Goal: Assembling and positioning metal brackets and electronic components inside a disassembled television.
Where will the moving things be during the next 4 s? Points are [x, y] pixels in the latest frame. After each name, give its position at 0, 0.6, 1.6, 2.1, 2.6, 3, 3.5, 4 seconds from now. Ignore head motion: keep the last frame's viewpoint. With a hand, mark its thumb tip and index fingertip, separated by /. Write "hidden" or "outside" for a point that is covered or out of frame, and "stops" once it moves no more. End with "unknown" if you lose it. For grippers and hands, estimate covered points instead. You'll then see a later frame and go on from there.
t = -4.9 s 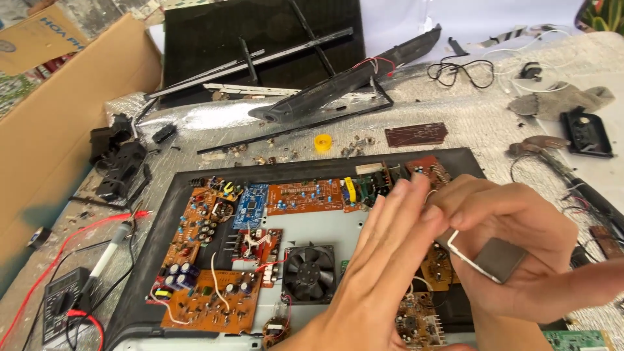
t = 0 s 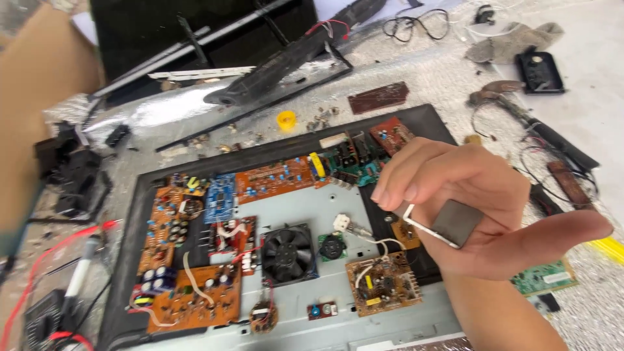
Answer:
small metal U-shaped bracket: [449, 224] [399, 309] [379, 349] outside outside outside outside [389, 308]
small black plastic part with arm: hidden [292, 311] [307, 341] outside outside outside outside [309, 319]
left hand: outside [280, 347]/[306, 267] outside/[333, 301] outside/[341, 346] outside/[322, 318] outside/[321, 314] outside/[320, 314] outside/[330, 295]
right hand: [588, 234]/[405, 208] outside/[347, 259] outside/[336, 327] outside/[348, 340] outside/[332, 335] outside/[326, 332] outside/[322, 334] outside/[336, 300]

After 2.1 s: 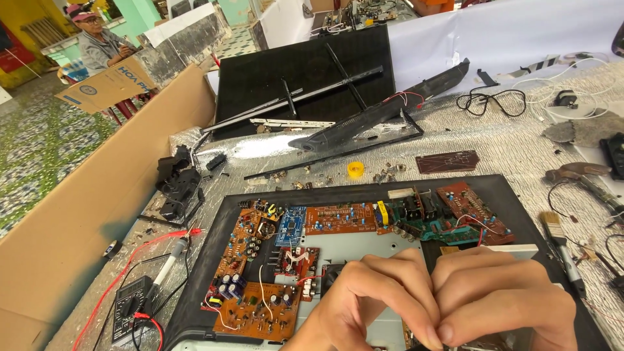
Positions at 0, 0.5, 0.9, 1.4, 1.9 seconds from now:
small metal U-shaped bracket: [485, 344] [478, 344] [478, 343] [473, 343] [478, 312]
small black plastic part with arm: [414, 347] [387, 338] [388, 338] [386, 340] [414, 306]
left hand: outside/[432, 341] [365, 349]/[413, 319] [370, 349]/[412, 317] [367, 349]/[411, 317] [406, 311]/[421, 303]
right hand: outside/[437, 338] outside/[424, 331] outside/[420, 326] outside/[417, 326] [564, 341]/[424, 311]

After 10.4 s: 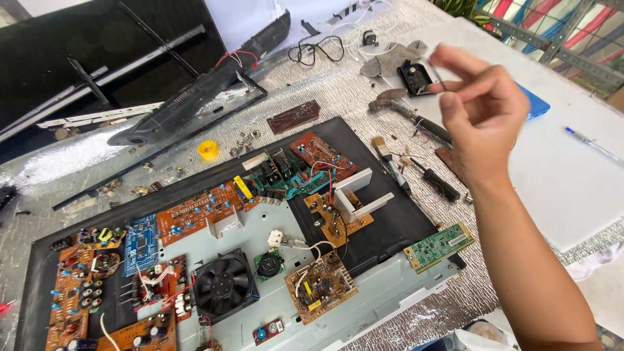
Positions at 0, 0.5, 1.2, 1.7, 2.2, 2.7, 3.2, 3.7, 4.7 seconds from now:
short thin black wire: [438, 78] [522, 94] [345, 246] [286, 271] [281, 270] [288, 329] [258, 345] outside outside
right hand: [446, 92]/[459, 101] [514, 98]/[540, 100] [361, 242]/[349, 231] [278, 279]/[272, 266] [292, 273]/[280, 266] [296, 320]/[294, 312] [277, 332]/[267, 325] outside outside

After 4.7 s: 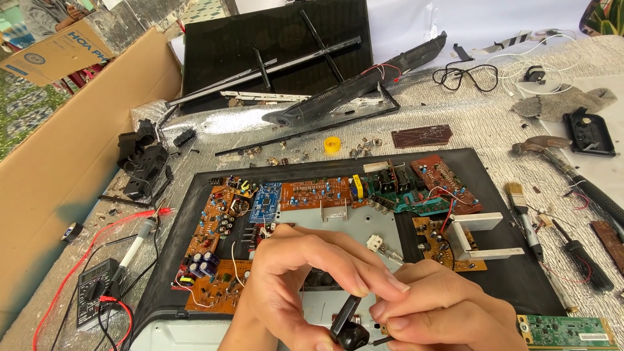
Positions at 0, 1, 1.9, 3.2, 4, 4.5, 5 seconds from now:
small black plastic part with arm: [348, 328] [352, 325] [349, 322] [346, 313] [354, 316] [353, 320] [354, 322]
short thin black wire: [383, 340] [386, 332] [381, 334] [383, 327] [386, 336] [380, 339] [380, 339]
left hand: [335, 348]/[360, 290] outside/[366, 288] [342, 346]/[362, 284] [337, 340]/[360, 278] [342, 340]/[371, 282] stops
right hand: [391, 339]/[391, 327] [396, 332]/[402, 321] [385, 333]/[393, 323] [391, 329]/[396, 317] [409, 345]/[400, 324] [402, 337]/[392, 326] [406, 341]/[391, 329]

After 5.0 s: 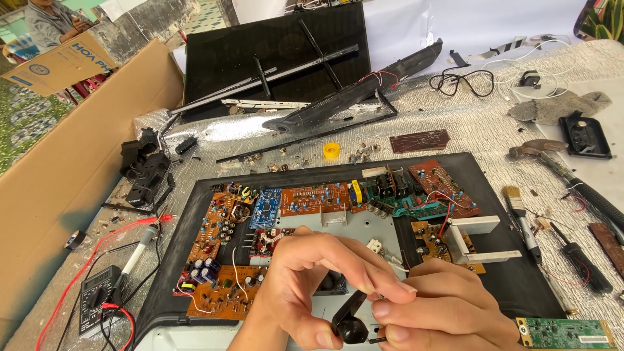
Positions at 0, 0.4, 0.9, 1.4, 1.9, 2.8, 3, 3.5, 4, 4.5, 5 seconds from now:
small black plastic part with arm: [349, 322] [350, 321] [352, 317] [349, 309] [350, 307] [351, 304] [352, 302] [351, 286] [354, 291] [355, 290] [356, 285]
short thin black wire: [377, 340] [381, 342] [383, 334] [375, 326] [379, 322] [377, 318] [385, 315] [387, 305] [382, 305] [383, 303] [383, 297]
left hand: [336, 343]/[365, 286] [335, 338]/[367, 285] [341, 340]/[369, 284] [338, 330]/[362, 278] [340, 327]/[364, 276] [339, 323]/[364, 273] [340, 322]/[367, 272] [339, 305]/[363, 257] [341, 311]/[364, 260] [343, 309]/[366, 259] [344, 305]/[361, 257]
right hand: [403, 342]/[387, 330] [406, 342]/[390, 329] [400, 336]/[393, 322] [388, 331]/[387, 317] [388, 316]/[391, 309] [380, 314]/[388, 314] [391, 310]/[402, 312] [399, 310]/[406, 303] [393, 311]/[397, 300] [395, 311]/[401, 303] [393, 306]/[399, 297]

